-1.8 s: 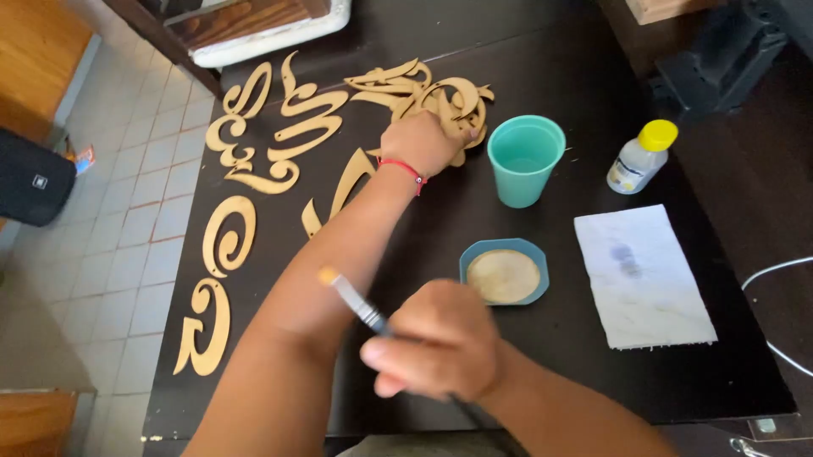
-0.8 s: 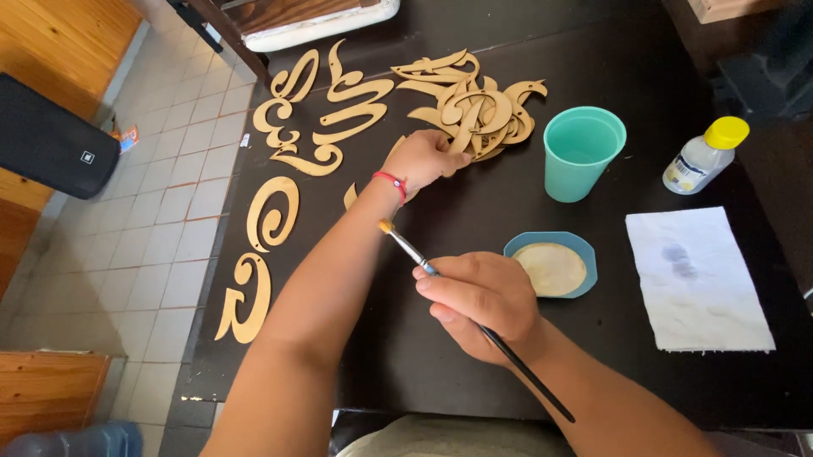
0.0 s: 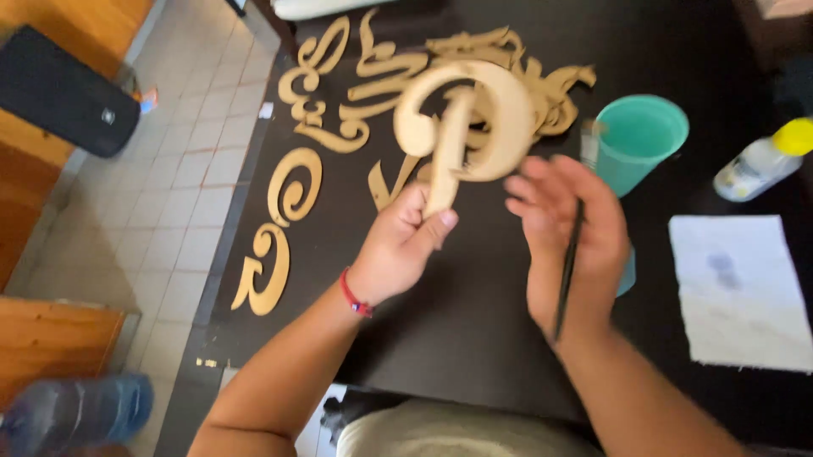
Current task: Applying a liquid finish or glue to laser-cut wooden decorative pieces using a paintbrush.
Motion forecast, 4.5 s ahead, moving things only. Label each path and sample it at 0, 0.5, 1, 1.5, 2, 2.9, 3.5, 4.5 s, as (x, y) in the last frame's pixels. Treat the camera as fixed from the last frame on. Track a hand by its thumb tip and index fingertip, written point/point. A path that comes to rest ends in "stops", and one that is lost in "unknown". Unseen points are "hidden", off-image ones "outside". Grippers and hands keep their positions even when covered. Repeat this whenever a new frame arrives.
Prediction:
black-handled paintbrush: (575, 231) (545, 254) (552, 259) (540, 257) (537, 259) (528, 260) (545, 269) (549, 263)
wooden script letter P: (461, 127) (460, 182) (462, 187) (442, 194) (440, 200) (436, 207) (446, 200) (446, 201)
left hand: (449, 213)/(442, 221) (453, 265)/(460, 268) (467, 244)/(485, 235) (451, 240)/(448, 251) (440, 247)/(453, 237) (441, 251)/(436, 261) (447, 253)/(446, 261) (438, 252)/(453, 237)
right hand: (533, 211)/(560, 166) (498, 223)/(473, 206) (497, 219)/(495, 212) (483, 219)/(485, 218) (477, 224)/(483, 222) (473, 233)/(486, 235) (486, 225)/(497, 230) (487, 224)/(494, 222)

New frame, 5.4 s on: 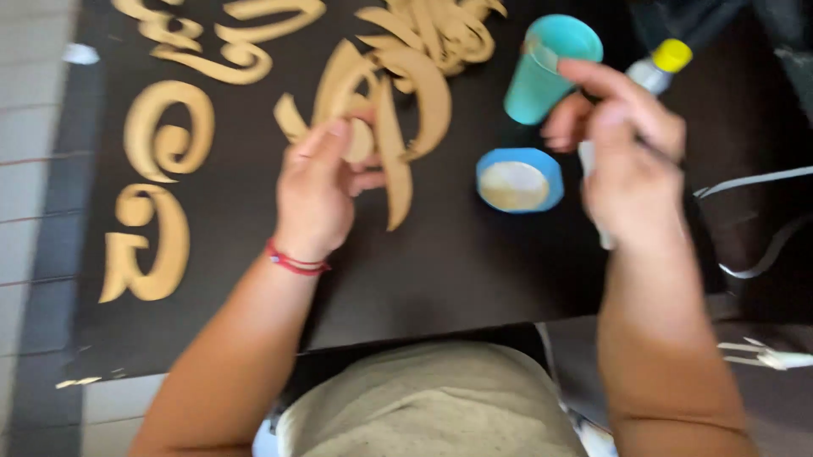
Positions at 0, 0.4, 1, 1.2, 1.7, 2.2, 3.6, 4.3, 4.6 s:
black-handled paintbrush: (616, 121) (617, 165) (592, 153) (524, 199) (470, 239) (487, 186) (449, 249) (479, 184) (477, 177)
wooden script letter P: (387, 121) (383, 140) (370, 134) (369, 133) (357, 140) (364, 142) (356, 145) stops
left hand: (343, 125)/(372, 119) (336, 122)/(353, 139) (317, 112)/(342, 129) (318, 115)/(340, 134) (312, 115)/(341, 132) (316, 117)/(351, 138) (320, 122)/(347, 139) (316, 122)/(344, 141) (321, 124)/(342, 152)
right hand: (613, 105)/(567, 68) (558, 172)/(551, 164) (563, 142)/(564, 139) (465, 167)/(469, 159) (409, 201)/(407, 198) (432, 150)/(428, 141) (396, 210)/(392, 204) (433, 174)/(433, 172) (440, 176)/(437, 174)

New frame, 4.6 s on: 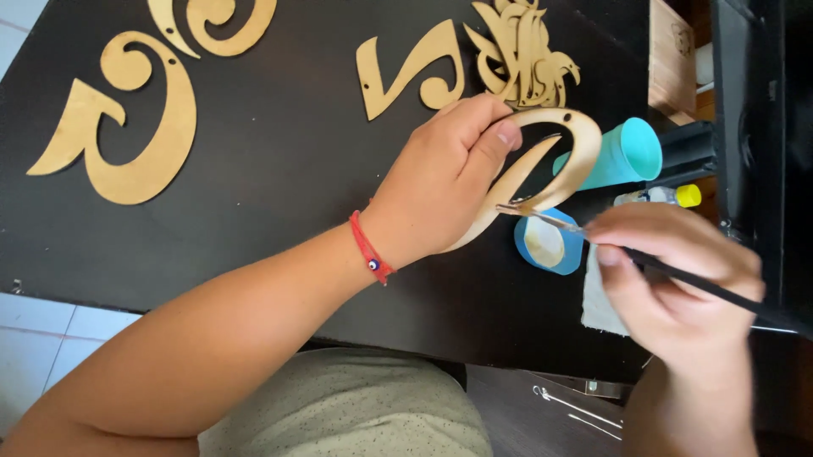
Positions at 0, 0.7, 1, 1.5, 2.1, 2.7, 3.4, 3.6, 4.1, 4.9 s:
black-handled paintbrush: (654, 263) (688, 291) (621, 340) (635, 332) (607, 325) (659, 273) (598, 318) (555, 325) (550, 315) (540, 347)
wooden script letter P: (527, 168) (526, 170) (531, 165) (535, 160) (510, 170) (461, 220) (449, 236) stops
left hand: (507, 123)/(499, 159) (496, 117)/(508, 145) (504, 116)/(512, 145) (507, 115)/(518, 139) (497, 125)/(457, 153) (449, 192)/(445, 176) (428, 195)/(416, 188) (447, 188)/(420, 179) (449, 204)/(419, 205) (450, 201)/(419, 208)
right hand: (602, 240)/(594, 234) (613, 261)/(614, 260) (567, 277)/(566, 279) (574, 279)/(582, 273) (538, 287)/(539, 283) (628, 257)/(619, 261) (575, 313)/(580, 307) (511, 305)/(514, 300) (512, 304)/(519, 291) (498, 334)/(499, 326)

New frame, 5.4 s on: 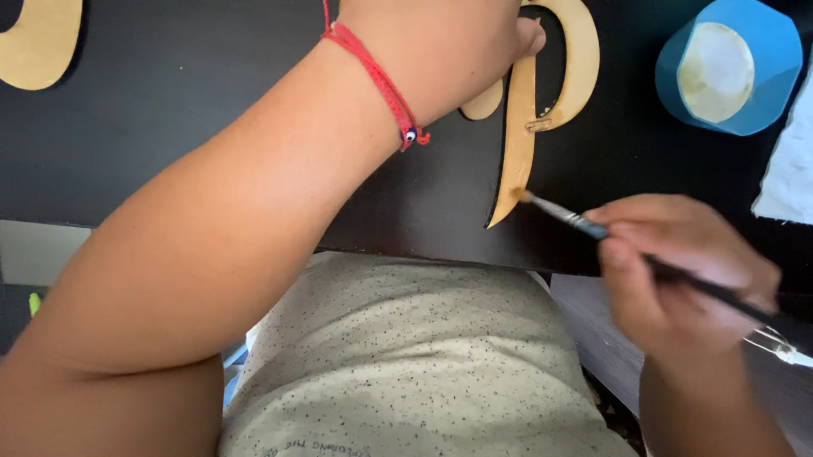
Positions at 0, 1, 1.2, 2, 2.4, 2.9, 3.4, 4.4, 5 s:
black-handled paintbrush: (667, 269) (703, 207) (690, 245) (768, 159) (771, 131) (780, 139) (805, 70) (797, 66) outside
left hand: (523, 26)/(470, 52) (523, 29)/(474, 44) (526, 31)/(483, 37) (522, 39)/(481, 6) (525, 46)/(480, 8) (525, 46)/(482, 4) (525, 45)/(480, 5) (525, 41)/(482, 7) (520, 39)/(482, 14)
right hand: (601, 231)/(609, 231) (628, 172)/(631, 163) (595, 224)/(601, 218) (676, 151)/(689, 130) (675, 118)/(676, 117) (655, 128)/(667, 122) (651, 76)/(671, 78) (661, 48)/(687, 38) (650, 70)/(661, 47)

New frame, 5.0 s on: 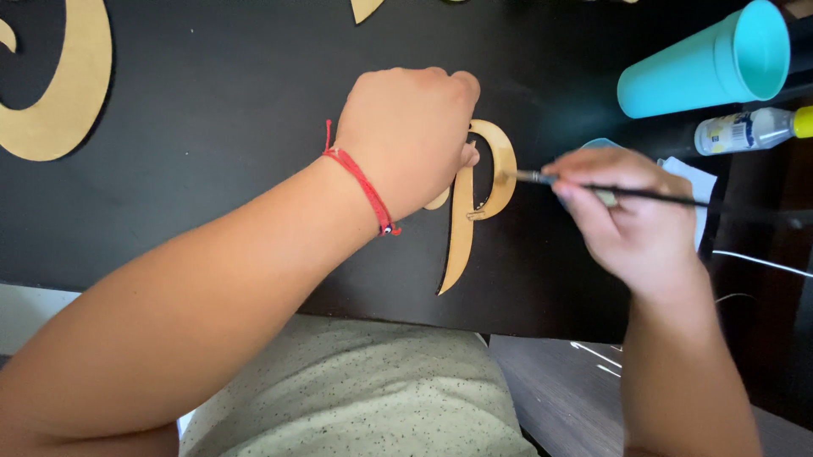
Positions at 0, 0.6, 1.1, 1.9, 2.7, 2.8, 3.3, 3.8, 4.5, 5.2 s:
black-handled paintbrush: (648, 194) (647, 228) (652, 197) (641, 147) (668, 148) (667, 149) (645, 169) (592, 129) (585, 117) (599, 119)
wooden script letter P: (466, 190) (466, 190) (465, 191) (465, 190) (473, 188) (476, 188) (471, 192) (483, 196) stops
left hand: (467, 147)/(440, 127) (465, 146)/(440, 128) (466, 149)/(439, 129) (467, 148)/(442, 127) (470, 150)/(436, 133) (468, 145)/(435, 135) (462, 136)/(441, 130) (449, 238)/(434, 216) (427, 219)/(432, 200) (435, 227)/(437, 191)
right hand: (555, 186)/(560, 173) (556, 214)/(558, 208) (567, 197)/(566, 190) (546, 143)/(554, 131) (585, 151)/(601, 138) (589, 140)/(608, 132) (570, 145)/(573, 148) (541, 125)/(554, 132) (509, 120)/(513, 126) (536, 112)/(538, 121)

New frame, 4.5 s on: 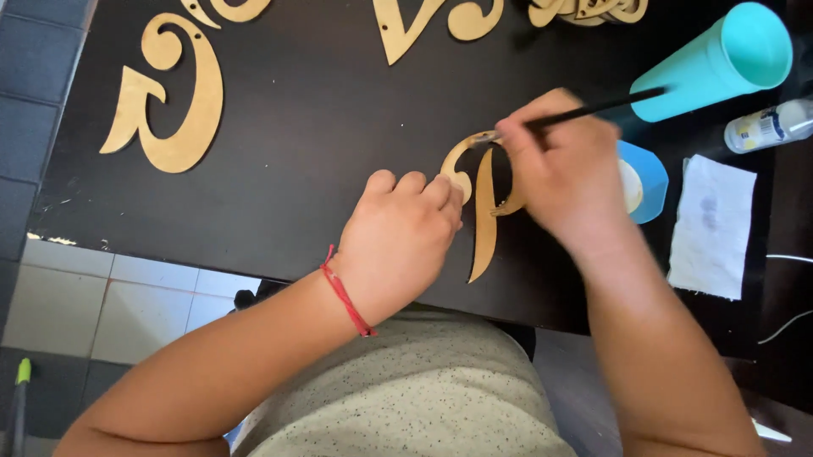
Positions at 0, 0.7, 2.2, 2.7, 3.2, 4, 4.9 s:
black-handled paintbrush: (572, 114) (584, 114) (709, 141) (747, 163) (627, 195) (637, 154) (631, 282)
wooden script letter P: (488, 188) (488, 189) (472, 176) (485, 173) (521, 198) (487, 127) (517, 138)
left hand: (442, 211)/(446, 196) (450, 218)/(449, 187) (450, 144)/(455, 137) (475, 111)/(503, 109) (541, 132)/(576, 166) (449, 71)/(482, 55) (469, 117)/(505, 82)
right hand: (506, 123)/(511, 128) (529, 115)/(532, 122) (624, 145)/(614, 155) (701, 133)/(682, 127) (536, 168)/(580, 158) (557, 140)/(597, 128) (631, 294)/(560, 224)

